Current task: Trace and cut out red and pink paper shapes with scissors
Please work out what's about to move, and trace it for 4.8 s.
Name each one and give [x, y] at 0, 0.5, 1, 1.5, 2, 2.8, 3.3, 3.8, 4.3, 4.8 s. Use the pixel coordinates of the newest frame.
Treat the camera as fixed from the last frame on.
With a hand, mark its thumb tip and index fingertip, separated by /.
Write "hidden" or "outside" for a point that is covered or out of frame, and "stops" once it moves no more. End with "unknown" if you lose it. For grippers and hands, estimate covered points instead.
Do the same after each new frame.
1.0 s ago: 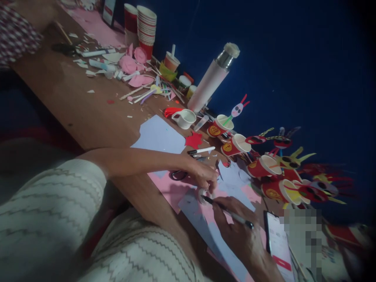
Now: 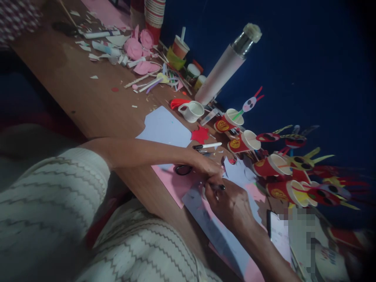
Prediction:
black pen: [217, 188] [221, 212] [231, 230] [240, 233] [248, 226] [266, 220] [266, 217] [266, 218] [271, 220] [272, 221]
small tape roll: [208, 191] [208, 191] [208, 191] [208, 191] [208, 191] [208, 191] [207, 185] [209, 183] [210, 153] [218, 161]
left hand: [224, 183]/[226, 180] [209, 182]/[212, 194] [210, 183]/[213, 194] [210, 183]/[215, 194] [211, 183]/[215, 194] [213, 182]/[217, 194] [221, 178]/[221, 184] [217, 194]/[225, 183] [214, 162]/[227, 151] [222, 168]/[233, 157]
right hand: [209, 183]/[209, 190] [211, 202]/[209, 206] [219, 219]/[215, 216] [228, 221]/[224, 220] [236, 217]/[231, 214] [259, 214]/[250, 215] [270, 215]/[259, 214] [266, 213]/[256, 214] [270, 216]/[260, 212] [269, 217]/[260, 217]

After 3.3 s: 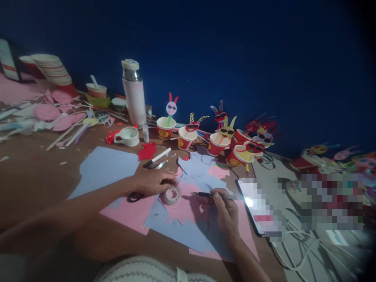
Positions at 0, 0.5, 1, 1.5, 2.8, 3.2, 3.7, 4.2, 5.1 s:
black pen: [216, 196] [217, 197] [219, 197] [221, 197] [219, 198] [217, 198] [216, 199] [217, 205] [208, 212]
small tape roll: [171, 195] [170, 193] [161, 166] [171, 168] stops
black pen cap: [153, 166] hidden hidden hidden hidden hidden [151, 165] [174, 200] [184, 211]
left hand: [171, 185]/[177, 189] [172, 202]/[178, 186] [162, 173]/[169, 157] [171, 174]/[178, 159] [139, 162]/[139, 167] [151, 165]/[150, 167] [153, 165]/[153, 168] [165, 199]/[168, 197] [177, 213]/[177, 213]
right hand: [216, 193]/[212, 196] [215, 192]/[211, 198] [218, 194]/[213, 194] [218, 194]/[214, 198] [214, 196]/[212, 198] [215, 195]/[211, 192] [214, 197]/[209, 195] [221, 201]/[215, 202] [209, 208]/[206, 212]

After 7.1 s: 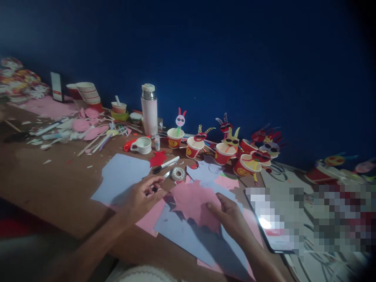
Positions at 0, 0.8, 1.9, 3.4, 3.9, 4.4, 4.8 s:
black pen: [160, 179] [154, 171] stops
jagged pink paper piece: [196, 204] [195, 209] [196, 201] hidden hidden [159, 207] [193, 198]
black-handled scissors: [153, 189] [153, 189] [153, 189] [153, 186] [156, 192] [182, 192] [209, 191]
left hand: [164, 188]/[163, 180] [190, 189]/[187, 194] [196, 185]/[193, 187] unknown
right hand: [208, 202]/[206, 202] [210, 207]/[206, 215] [199, 209]/[212, 224] [152, 191]/[160, 193] [167, 207]/[168, 209] [194, 204]/[190, 208] [209, 196]/[200, 191]

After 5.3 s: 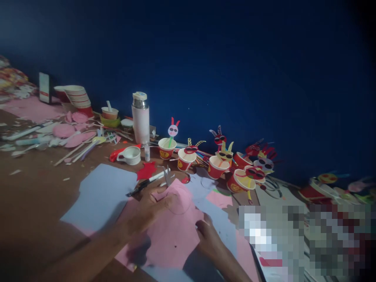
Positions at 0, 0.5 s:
jagged pink paper piece: [168, 224] [165, 217]
black-handled scissors: [169, 179] [192, 203]
right hand: [187, 227]/[187, 236] [188, 211]/[184, 202]

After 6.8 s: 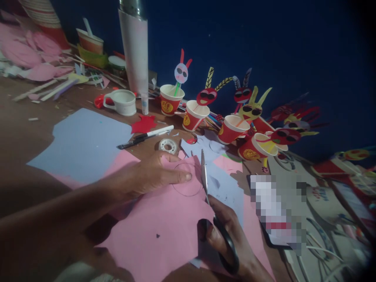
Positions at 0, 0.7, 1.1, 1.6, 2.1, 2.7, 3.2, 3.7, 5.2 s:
jagged pink paper piece: hidden hidden [156, 228] [154, 228] [153, 229] [152, 229] [149, 228] [147, 228] [142, 226]
right hand: [203, 229]/[192, 211] [201, 228]/[193, 212] [197, 233]/[201, 221] [197, 233]/[197, 219] [200, 238]/[192, 215] [197, 237]/[196, 218] [196, 233]/[201, 225] [199, 236]/[200, 224] [197, 236]/[201, 228]

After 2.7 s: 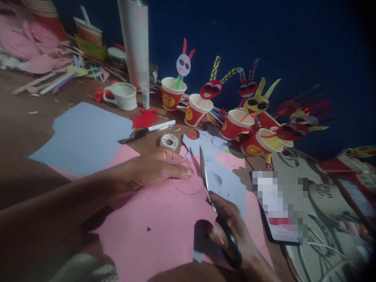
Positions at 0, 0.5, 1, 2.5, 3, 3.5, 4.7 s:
jagged pink paper piece: [153, 222] [150, 222] [148, 222] [143, 219] [141, 220] [140, 220] [135, 218]
black-handled scissors: [211, 207] [211, 207] [209, 209] [207, 210] [206, 211] [205, 212] [205, 214]
left hand: [195, 173]/[194, 181] [193, 174]/[195, 180] [193, 176]/[192, 183] [190, 178]/[189, 185] [190, 178]/[188, 187] [189, 177]/[186, 186] [186, 182]/[179, 188]
right hand: [200, 232]/[198, 213] [198, 228]/[203, 219] [201, 230]/[202, 219] [199, 231]/[203, 223] [200, 232]/[205, 225] [200, 232]/[202, 224] [199, 237]/[200, 228]

